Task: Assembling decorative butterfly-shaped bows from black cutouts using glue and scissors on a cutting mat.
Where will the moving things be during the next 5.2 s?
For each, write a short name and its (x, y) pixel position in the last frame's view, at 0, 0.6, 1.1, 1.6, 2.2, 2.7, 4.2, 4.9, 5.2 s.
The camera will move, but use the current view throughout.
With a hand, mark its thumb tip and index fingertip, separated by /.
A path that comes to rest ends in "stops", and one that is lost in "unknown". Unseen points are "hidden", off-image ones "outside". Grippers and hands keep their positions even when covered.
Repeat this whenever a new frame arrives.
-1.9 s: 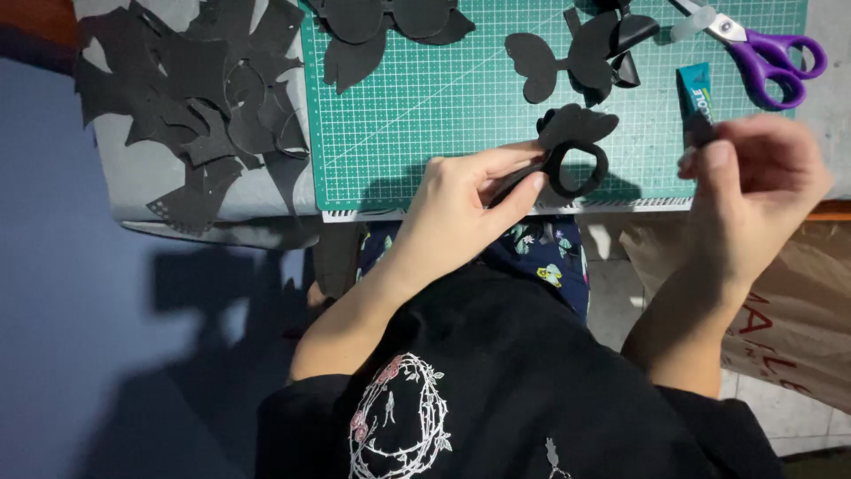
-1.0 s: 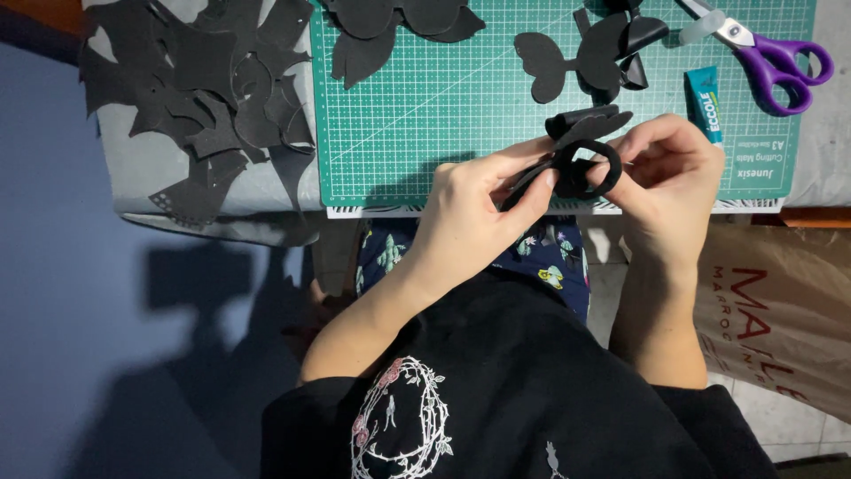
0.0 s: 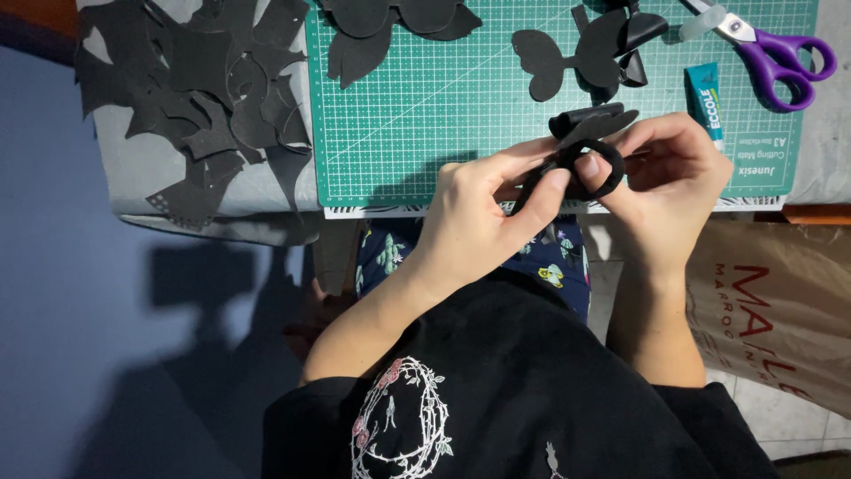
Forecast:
black butterfly bow with hair tie: (581, 152) (588, 154) (586, 145) (588, 143) (576, 141) (565, 140) (612, 242) (577, 269) (574, 270)
left hand: (557, 184)/(560, 142) (568, 173)/(571, 146) (564, 157)/(565, 139) (570, 171)/(562, 133) (557, 156)/(548, 125) (556, 156)/(558, 133) (595, 225)/(600, 209) (573, 266)/(577, 286) (566, 265)/(552, 317)
right hand: (589, 161)/(625, 150) (583, 167)/(629, 147) (578, 154)/(634, 138) (579, 153)/(640, 136) (571, 156)/(627, 134) (588, 154)/(633, 134) (601, 207)/(611, 196) (609, 272)/(599, 271) (590, 278)/(594, 278)

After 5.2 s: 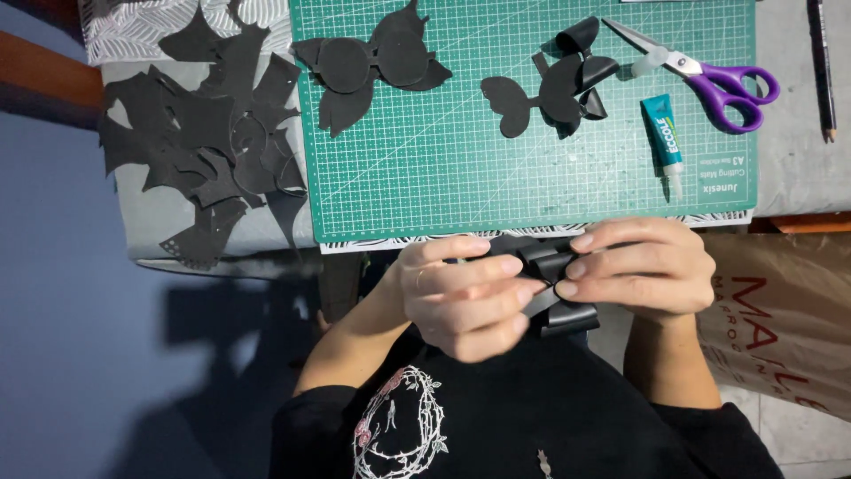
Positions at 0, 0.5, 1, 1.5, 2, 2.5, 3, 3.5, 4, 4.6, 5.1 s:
black butterfly bow with hair tie: (548, 279) (545, 276) (547, 276) (571, 272) (567, 184) (581, 182) (586, 174) (592, 172) (585, 159) (573, 173) (560, 184)
left hand: (538, 274)/(523, 320) (537, 288)/(551, 306) (538, 289)/(548, 302) (543, 247)/(548, 239) (544, 197)/(543, 170) (554, 192)/(547, 182) (561, 197)/(555, 186) (565, 196)/(568, 182) (566, 226)/(566, 169) (562, 187)/(555, 156) (554, 195)/(555, 183)
right hand: (568, 287)/(571, 287) (574, 308)/(580, 306) (568, 302)/(565, 304) (575, 259)/(586, 238) (569, 194)/(595, 150) (579, 189)/(602, 142) (578, 183)/(623, 141) (573, 186)/(640, 152) (579, 199)/(635, 133) (581, 188)/(616, 131) (575, 194)/(634, 156)

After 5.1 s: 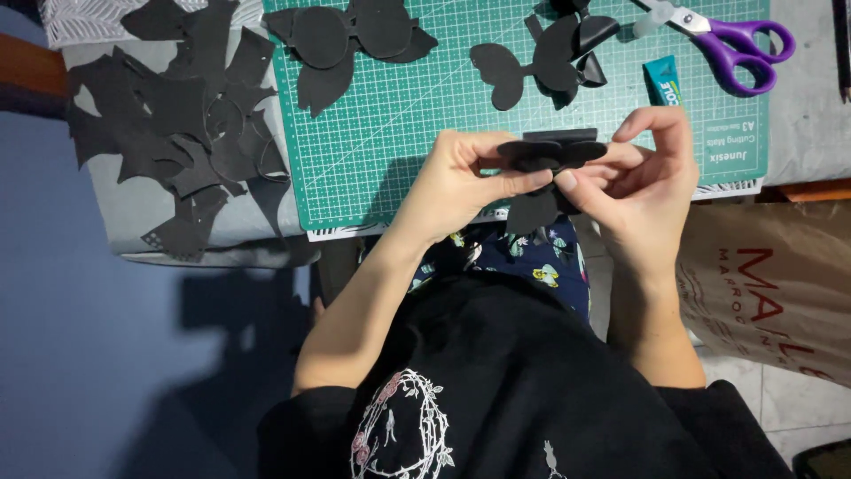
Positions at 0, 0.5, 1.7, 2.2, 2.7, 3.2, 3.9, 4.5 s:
black butterfly bow with hair tie: (551, 170) (540, 181) (535, 165) (549, 161) (556, 162) (556, 163) (555, 168) (530, 177)
purple-handled scissors: (715, 33) (715, 33) (816, 160) (590, 273) (580, 240) (575, 238) (597, 245) (755, 119)
left hand: (544, 183)/(545, 170) (541, 191)/(540, 182) (532, 164)/(534, 153) (552, 166)/(547, 158) (563, 174)/(555, 160) (565, 174)/(557, 163) (560, 173)/(555, 162) (525, 182)/(531, 163)
right hand: (567, 179)/(629, 138) (563, 184)/(615, 157) (814, 273)/(828, 237) (569, 346)/(576, 299) (540, 296)/(561, 254) (534, 286)/(556, 260) (560, 299)/(578, 285) (763, 168)/(792, 117)

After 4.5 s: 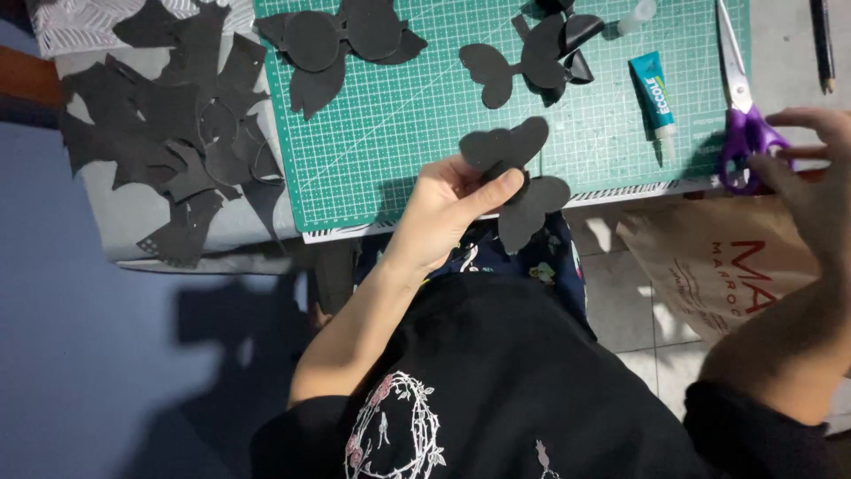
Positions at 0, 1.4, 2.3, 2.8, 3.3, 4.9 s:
black butterfly bow with hair tie: (519, 178) (525, 196) (538, 220) (545, 222) (544, 216) (505, 192)
left hand: (513, 184)/(520, 165) (529, 216)/(528, 192) (536, 225)/(543, 201) (542, 227)/(546, 204) (547, 229)/(552, 207) (520, 202)/(500, 182)
right hand: (754, 165)/(780, 114) (539, 201)/(556, 195) (573, 210)/(584, 191) (571, 229)/(584, 208) (564, 226)/(591, 203) unknown

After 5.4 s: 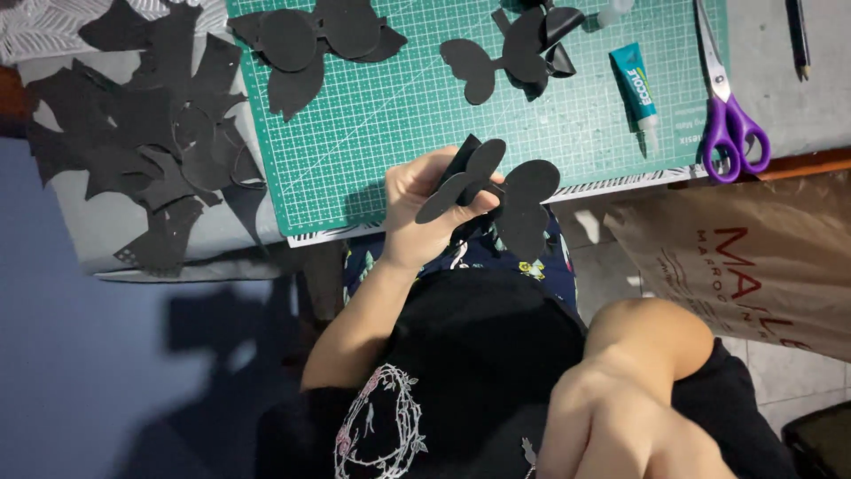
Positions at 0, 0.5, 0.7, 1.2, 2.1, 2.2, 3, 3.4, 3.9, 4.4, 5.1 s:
black butterfly bow with hair tie: (492, 190) (496, 190) (498, 192) (511, 193) (533, 195) (535, 194) (540, 192) (544, 196) (485, 248) (535, 279) (545, 288)
purple-handled scissors: (726, 105) (726, 105) (726, 105) (720, 123) (576, 279) (574, 274) (570, 266) (582, 271) (760, 121) (773, 112) (773, 112)
teal glue tube: (637, 90) (637, 90) (637, 90) (637, 90) (637, 90) (637, 90) (637, 90) (637, 90) (637, 90) (667, 112) (748, 296)
left hand: (506, 201)/(486, 175) (512, 197)/(492, 174) (515, 203)/(493, 179) (509, 203)/(504, 191) (534, 215)/(531, 200) (538, 215)/(537, 198) (545, 218)/(541, 202) (545, 219)/(542, 202) (493, 240)/(477, 232) (507, 262)/(526, 284) (512, 275)/(537, 301)
right hand: (442, 243)/(445, 262) outside (508, 450)/(504, 455) (736, 180)/(744, 130) (554, 340)/(571, 296) (549, 335)/(567, 293) (539, 320)/(565, 291) (557, 327)/(573, 298) (752, 161)/(779, 104) (646, 95)/(667, 89) (761, 259)/(730, 246)

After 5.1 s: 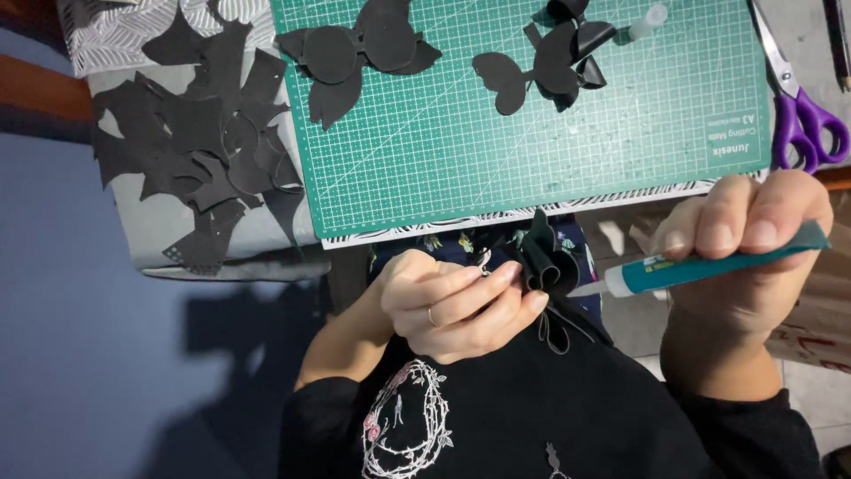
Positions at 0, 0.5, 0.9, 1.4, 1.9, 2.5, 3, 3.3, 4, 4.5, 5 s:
black butterfly bow with hair tie: (552, 279) (560, 282) (564, 284) (566, 284) (568, 282) (567, 282) (567, 283) (567, 285) (503, 202) (514, 216) (512, 217)
teal glue tube: (698, 266) (701, 275) (711, 297) (716, 310) (716, 309) (720, 310) (721, 321) (723, 312) (666, 91) (641, 93) (641, 93)
left hand: (519, 265)/(542, 291) (517, 258)/(549, 292) (521, 263)/(551, 296) (535, 269)/(552, 298) (535, 268)/(554, 299) (538, 269)/(552, 297) (537, 270)/(554, 299) (535, 270)/(553, 302) (508, 215)/(497, 193) (525, 230)/(512, 199) (527, 238)/(515, 209)
right hand: (786, 256)/(753, 242) (750, 286)/(738, 265) (746, 319)/(736, 290) (755, 335)/(742, 315) (753, 340)/(747, 318) (770, 337)/(753, 314) (833, 302)/(759, 331) (797, 325)/(772, 306) (668, 64)/(690, 18) (744, 117)/(654, 116) (542, 224)/(563, 180)

